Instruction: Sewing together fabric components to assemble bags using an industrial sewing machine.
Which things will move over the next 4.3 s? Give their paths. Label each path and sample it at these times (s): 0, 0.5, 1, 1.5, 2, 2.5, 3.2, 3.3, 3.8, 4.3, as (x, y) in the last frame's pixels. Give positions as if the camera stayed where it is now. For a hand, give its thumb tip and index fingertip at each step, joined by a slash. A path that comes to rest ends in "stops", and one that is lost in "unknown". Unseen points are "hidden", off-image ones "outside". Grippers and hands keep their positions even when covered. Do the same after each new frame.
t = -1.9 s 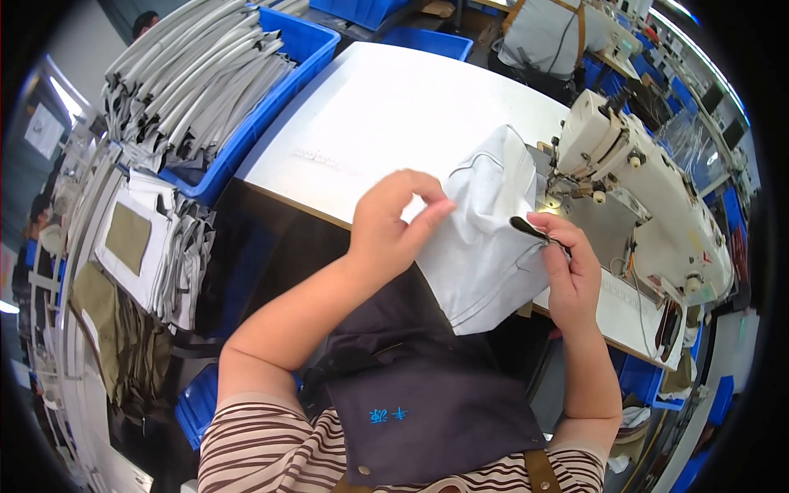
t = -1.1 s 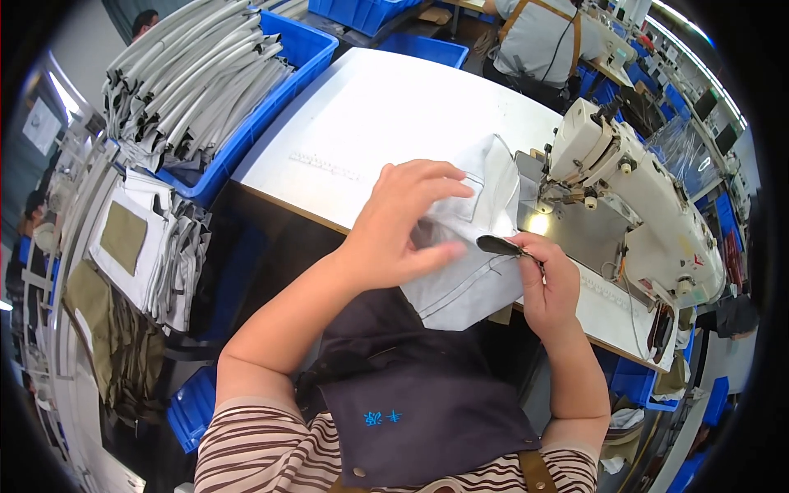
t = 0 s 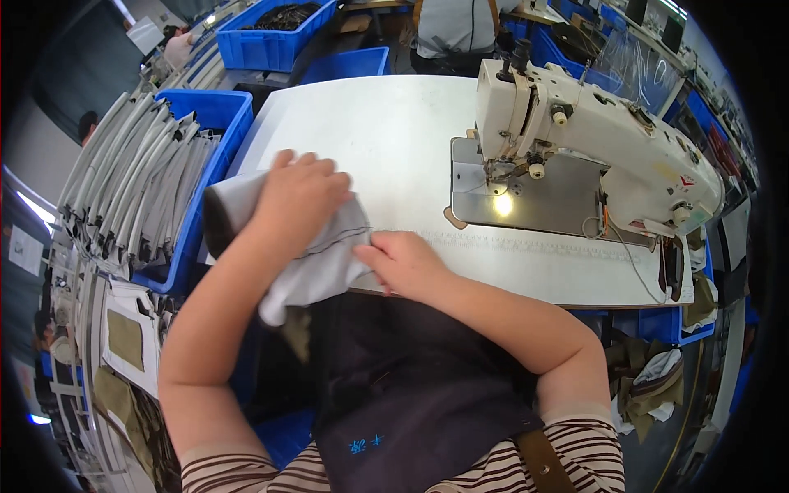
light grey bag lining with olive pocket: (306, 246) (403, 222) (414, 205) (415, 199) (415, 197) (417, 174) (414, 168) (416, 168) (416, 173) (415, 175)
left hand: (344, 196)/(337, 193) (473, 201)/(468, 193) (473, 186)/(485, 165) (479, 183)/(491, 162) (479, 181)/(491, 157) (475, 218)/(480, 207) (461, 197)/(464, 191) (464, 200)/(467, 194) (470, 215)/(485, 205) (458, 218)/(474, 212)
right hand: (355, 253)/(374, 271) (484, 254)/(503, 247) (485, 244)/(491, 206) (485, 241)/(492, 205) (488, 240)/(494, 205) (501, 218)/(498, 204) (490, 235)/(481, 227) (485, 243)/(479, 236) (493, 245)/(489, 242) (491, 244)/(488, 232)

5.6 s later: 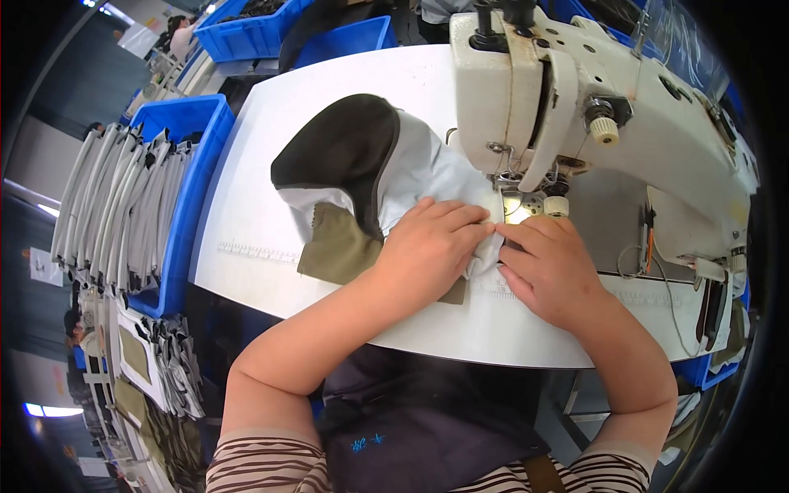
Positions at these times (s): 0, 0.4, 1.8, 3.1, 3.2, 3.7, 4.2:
light grey bag lining with olive pocket: (388, 197) (391, 171) (391, 161) (389, 148) (390, 144) (386, 136) (387, 136)
left hand: (465, 246)/(488, 226) (469, 217)/(486, 203) (470, 245)/(477, 234) (471, 223)/(483, 214) (470, 216)/(483, 210) (464, 197)/(482, 193) (469, 199)/(481, 195)
right hand: (509, 274)/(506, 262) (508, 253)/(508, 238) (515, 250)/(496, 226) (518, 240)/(503, 220) (519, 236)/(504, 217) stops

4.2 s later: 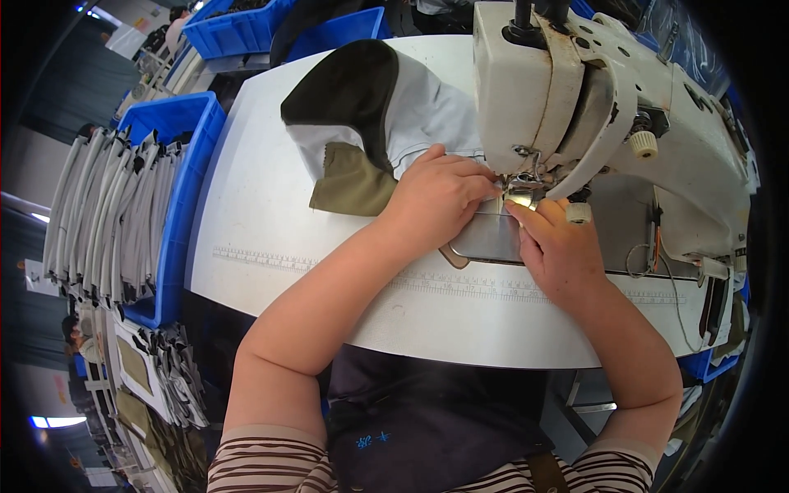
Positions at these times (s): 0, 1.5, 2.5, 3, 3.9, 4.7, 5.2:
light grey bag lining with olive pocket: (390, 131) (346, 183) (378, 205) (378, 202) (373, 202) (368, 236) (375, 250)
olive green bag shell: (160, 441) (160, 441) (160, 441) (157, 429) (96, 423) (174, 277) (70, 322)
left hand: (477, 196)/(490, 193) (277, 164)/(305, 130) (138, 377)/(128, 376) (125, 420)/(130, 421) (47, 396)/(46, 383) (129, 186)/(155, 173) (21, 206)/(39, 165)
right hand: (527, 231)/(514, 212) (431, 274)/(437, 235) (501, 208)/(488, 159) (504, 208)/(479, 167) (497, 215)/(480, 173) (493, 266)/(482, 223) (488, 255)/(452, 220)

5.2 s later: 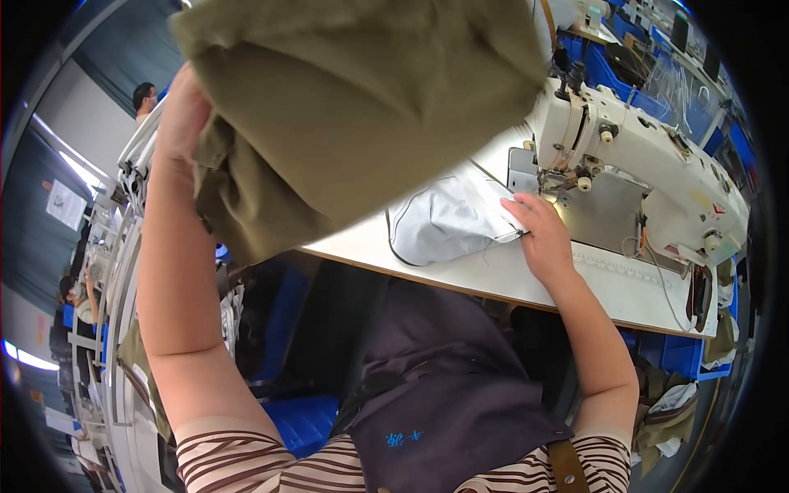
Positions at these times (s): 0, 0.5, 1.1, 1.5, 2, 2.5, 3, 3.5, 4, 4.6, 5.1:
light grey bag lining with olive pocket: (450, 219) (485, 201) (488, 199) (485, 190) (471, 180) (466, 206) (472, 191) (467, 167) (463, 165) (461, 164) (469, 154)
olive green bag shell: (351, 111) (422, 207) (423, 205) (421, 194) (436, 208) (452, 217) (465, 217) (464, 220) (461, 226) (463, 223) (465, 211)
left hand: (225, 48)/(249, 38) (444, 125)/(440, 120) (442, 222)/(459, 218) (439, 231)/(419, 210) (486, 193)/(491, 185) (517, 186)/(516, 181) (516, 184)/(514, 177) (521, 202)/(517, 201) (516, 208)/(510, 199) (520, 202)/(523, 175) (527, 194)/(535, 172)
right hand: (527, 233)/(507, 203) (525, 237)/(509, 203) (518, 222)/(505, 232) (505, 210)/(501, 211) (487, 223)/(480, 200) (524, 225)/(529, 233) (534, 238)/(528, 220) (534, 252)/(521, 232) (536, 255)/(529, 240) (540, 248)/(535, 235) (547, 242)/(544, 230)

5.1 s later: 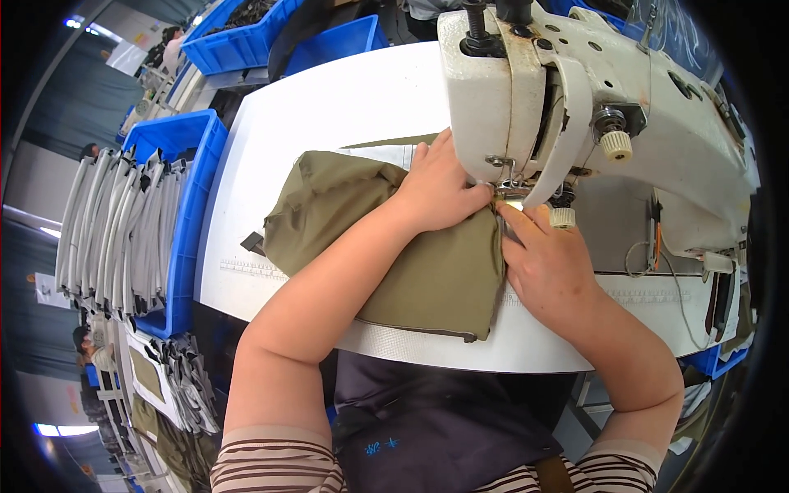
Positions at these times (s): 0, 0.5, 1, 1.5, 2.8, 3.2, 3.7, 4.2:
light grey bag lining with olive pocket: (388, 157) (387, 153) (387, 151) (386, 147) (384, 151) (373, 238) (366, 248) (374, 295)
olive green bag shell: (392, 244) (391, 242) (392, 239) (394, 235) (389, 241) (316, 316) (320, 317) (291, 373)
left hand: (483, 195)/(492, 156) (482, 189)/(493, 144) (479, 187)/(490, 138) (482, 176)/(484, 142) (475, 187)/(482, 157) (394, 307)/(441, 270) (244, 260)/(244, 239) (231, 321)/(227, 309)
right hand: (518, 262)/(512, 248) (517, 252)/(505, 234) (516, 251)/(504, 232) (516, 247)/(507, 228) (511, 254)/(499, 230) (517, 243)/(504, 229) (368, 216)/(348, 202) (321, 249)/(319, 227)

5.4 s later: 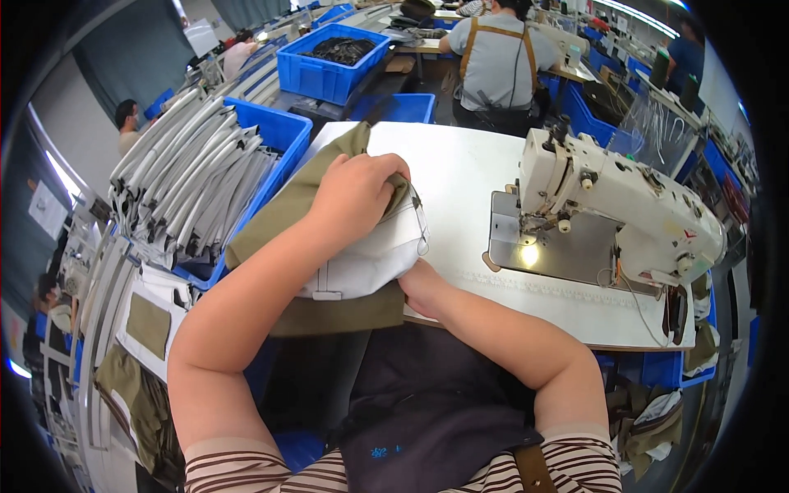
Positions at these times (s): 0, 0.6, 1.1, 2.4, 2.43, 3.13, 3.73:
light grey bag lining with olive pocket: (364, 261) (466, 267) (470, 274) (473, 271) stops
olive green bag shell: (302, 203) (410, 213) (426, 208) (427, 212) (424, 213) (439, 203) (441, 203)
left hand: (384, 186)/(401, 180) (478, 230)/(486, 220) (490, 233)/(482, 221) (485, 232)/(488, 223) (486, 233)/(489, 224) (488, 247)/(502, 242) (493, 251)/(506, 245)
right hand: (381, 255)/(372, 256) (502, 274)/(492, 256) (504, 280)/(494, 258) (517, 268)/(510, 255) (515, 271)/(508, 256) (522, 282)/(512, 262) (520, 273)/(515, 254)

